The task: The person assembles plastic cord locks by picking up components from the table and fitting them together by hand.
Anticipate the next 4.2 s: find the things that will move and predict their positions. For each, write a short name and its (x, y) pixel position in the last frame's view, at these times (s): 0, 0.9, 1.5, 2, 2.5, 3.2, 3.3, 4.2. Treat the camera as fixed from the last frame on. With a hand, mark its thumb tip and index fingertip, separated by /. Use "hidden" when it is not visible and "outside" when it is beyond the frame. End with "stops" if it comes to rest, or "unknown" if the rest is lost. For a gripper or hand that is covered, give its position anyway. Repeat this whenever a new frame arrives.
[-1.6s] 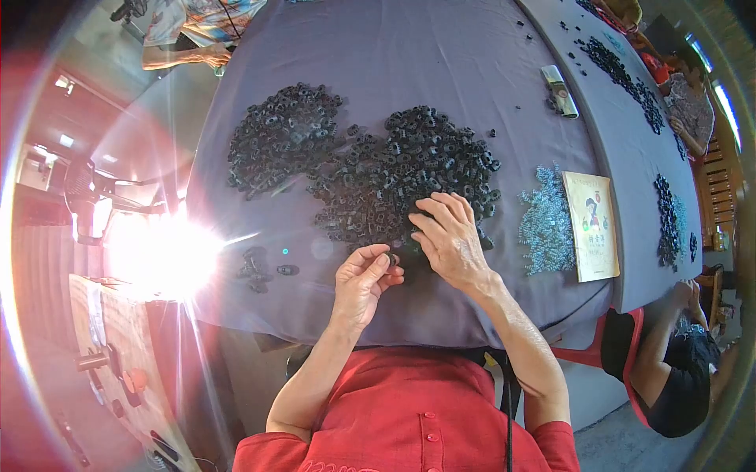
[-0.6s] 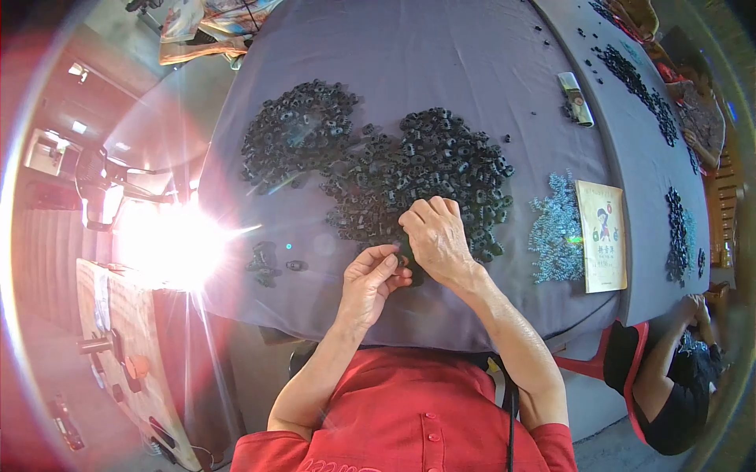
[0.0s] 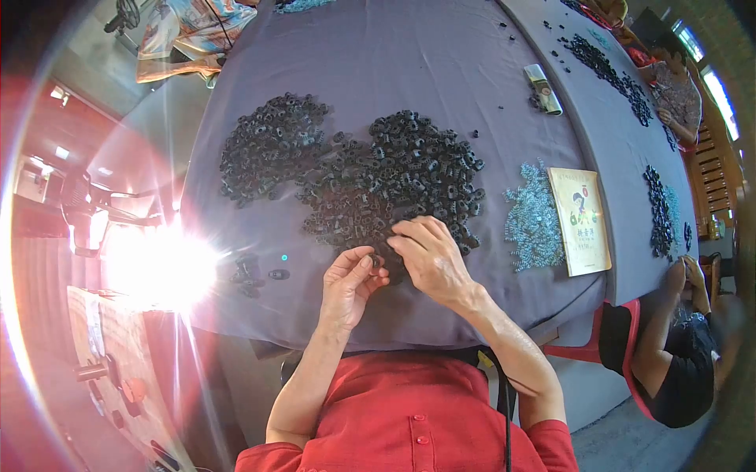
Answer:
black plastic cord lock body: hidden (140, 287) (374, 267) (345, 253) (338, 263) stops
right hand: (405, 253)/(397, 240) (469, 279)/(467, 273) (462, 272)/(458, 263) (418, 245)/(414, 227) (358, 254)/(351, 223) (367, 255)/(356, 236) (368, 256)/(357, 237) (372, 265)/(358, 246)

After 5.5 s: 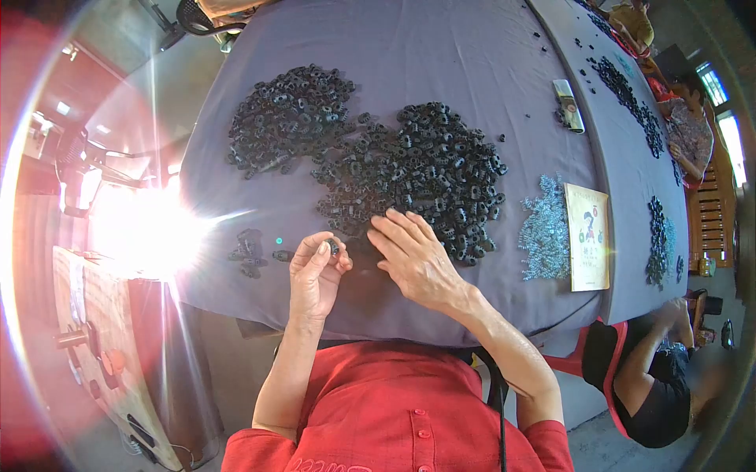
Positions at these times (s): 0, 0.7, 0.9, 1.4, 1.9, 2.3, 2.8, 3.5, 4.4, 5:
black plastic cord lock body: (332, 247) (359, 268) (365, 286) (359, 294) (342, 303) (309, 308) (351, 307) (366, 307) (393, 284) (411, 270)
left hand: (324, 246)/(328, 235) (349, 268)/(353, 258) (355, 286)/(358, 276) (347, 293)/(352, 285) (330, 302)/(334, 293) (299, 306)/(303, 298) (342, 304)/(346, 298) (356, 302)/(361, 295) (379, 284)/(383, 275) (406, 277)/(403, 262)
right hand: (384, 269)/(375, 236) (405, 300)/(397, 285) (412, 310)/(404, 299) (417, 301)/(411, 296) (420, 299)/(416, 295) (424, 296)/(420, 292) (427, 296)/(424, 290) (439, 283)/(434, 279) (437, 286)/(433, 280) (434, 292)/(432, 281)

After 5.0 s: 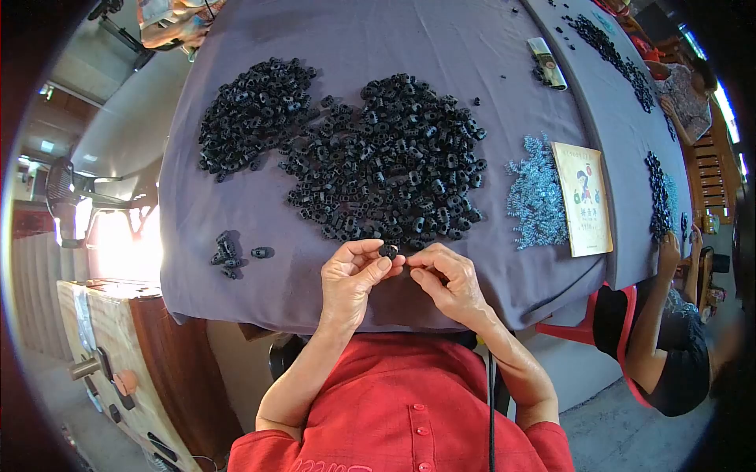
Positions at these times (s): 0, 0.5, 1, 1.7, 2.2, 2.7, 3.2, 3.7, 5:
black plastic cord lock body: (389, 251) (405, 257) (408, 262) (385, 255) (345, 239) (345, 238) (346, 239) (347, 238) (362, 244)
black plastic cord lock plunger: hidden hidden hidden hidden hidden hidden hidden (369, 217) (396, 243)
left hand: (383, 260)/(379, 243) (402, 267)/(398, 250) (400, 266)/(404, 249) (374, 257)/(376, 245) (333, 239)/(337, 229) (332, 238)/(336, 228) (333, 238)/(336, 228) (334, 237)/(337, 228) (355, 250)/(355, 230)
right hand: (417, 272)/(413, 261) (419, 273)/(416, 253) (417, 272)/(418, 257) (410, 266)/(409, 254) (371, 218)/(369, 218) (363, 218)/(363, 211) (380, 219)/(372, 214) (384, 216)/(377, 208) (403, 248)/(398, 233)

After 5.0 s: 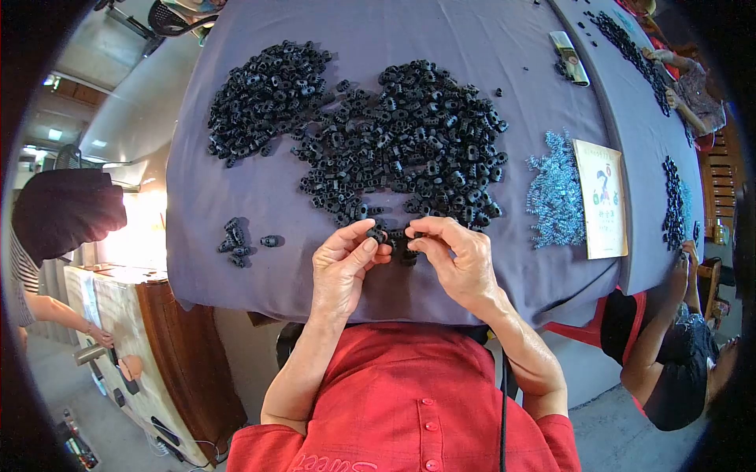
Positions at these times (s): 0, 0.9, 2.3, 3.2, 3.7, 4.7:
black plastic cord lock body: (377, 236) (409, 245) (420, 250) (414, 249) stops
black plastic cord lock plunger: (412, 237) (418, 248) (424, 254) (418, 253) (418, 255) (418, 259)
left hand: (370, 242)/(370, 222) (399, 246)/(401, 232) (413, 255)/(413, 242) (402, 251)/(405, 237) stops
right hand: (420, 242)/(415, 227) (423, 253)/(423, 249) (429, 260)/(430, 264) (425, 260)/(424, 263) (426, 261)/(426, 263) (423, 266)/(427, 258)

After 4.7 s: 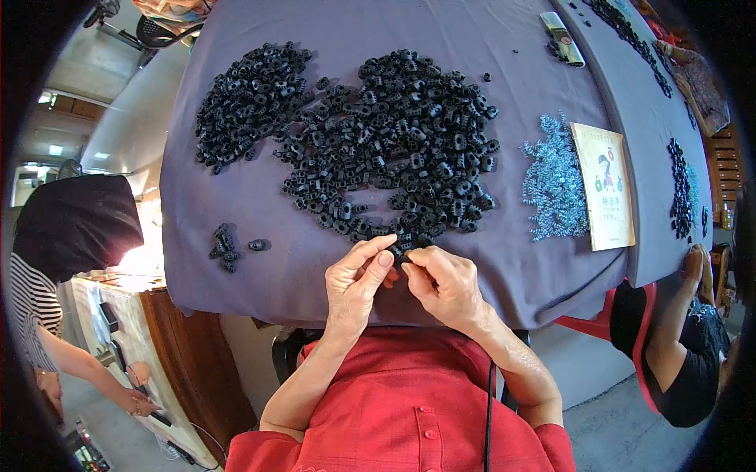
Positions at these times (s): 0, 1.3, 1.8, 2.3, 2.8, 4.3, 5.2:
black plastic cord lock body: (397, 254) (398, 251) (400, 254) (402, 256) (398, 262) (388, 277) hidden
black plastic cord lock plunger: (403, 258) (402, 254) (404, 257) (405, 259) (401, 269) (389, 285) hidden
left hand: (387, 254)/(392, 239) (385, 249)/(387, 236) (391, 256)/(393, 243) (397, 261)/(398, 247) (391, 257)/(385, 234) (376, 272)/(379, 248) (253, 239)/(250, 227)
right hand: (408, 265)/(412, 257) (411, 260)/(409, 253) (412, 259)/(415, 258) (413, 260)/(416, 259) (402, 278)/(407, 258) (407, 287)/(406, 243) (492, 261)/(491, 253)

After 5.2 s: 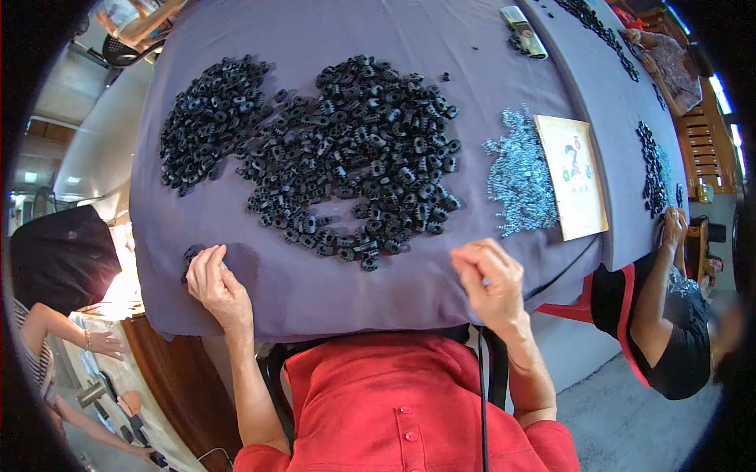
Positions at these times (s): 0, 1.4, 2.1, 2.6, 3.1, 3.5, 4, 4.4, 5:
small metal spring: hidden (500, 218) (480, 252) (469, 257) (457, 254) (442, 258) (435, 261) (434, 263) (436, 247)
left hand: (222, 259)/(219, 248) (412, 259)/(416, 246) (476, 254)/(474, 250) (461, 245)/(458, 256) (450, 242)/(450, 250) (437, 256)/(440, 255) (424, 254)/(429, 260) (427, 258)/(428, 270) (326, 233)/(319, 220)
right hand: (461, 263)/(459, 255) (502, 213)/(500, 208) (484, 254)/(485, 250) (486, 242)/(490, 238) (456, 263)/(460, 250) (445, 263)/(446, 255) (441, 265)/(441, 258) (440, 264)/(439, 262) (445, 244)/(444, 242)

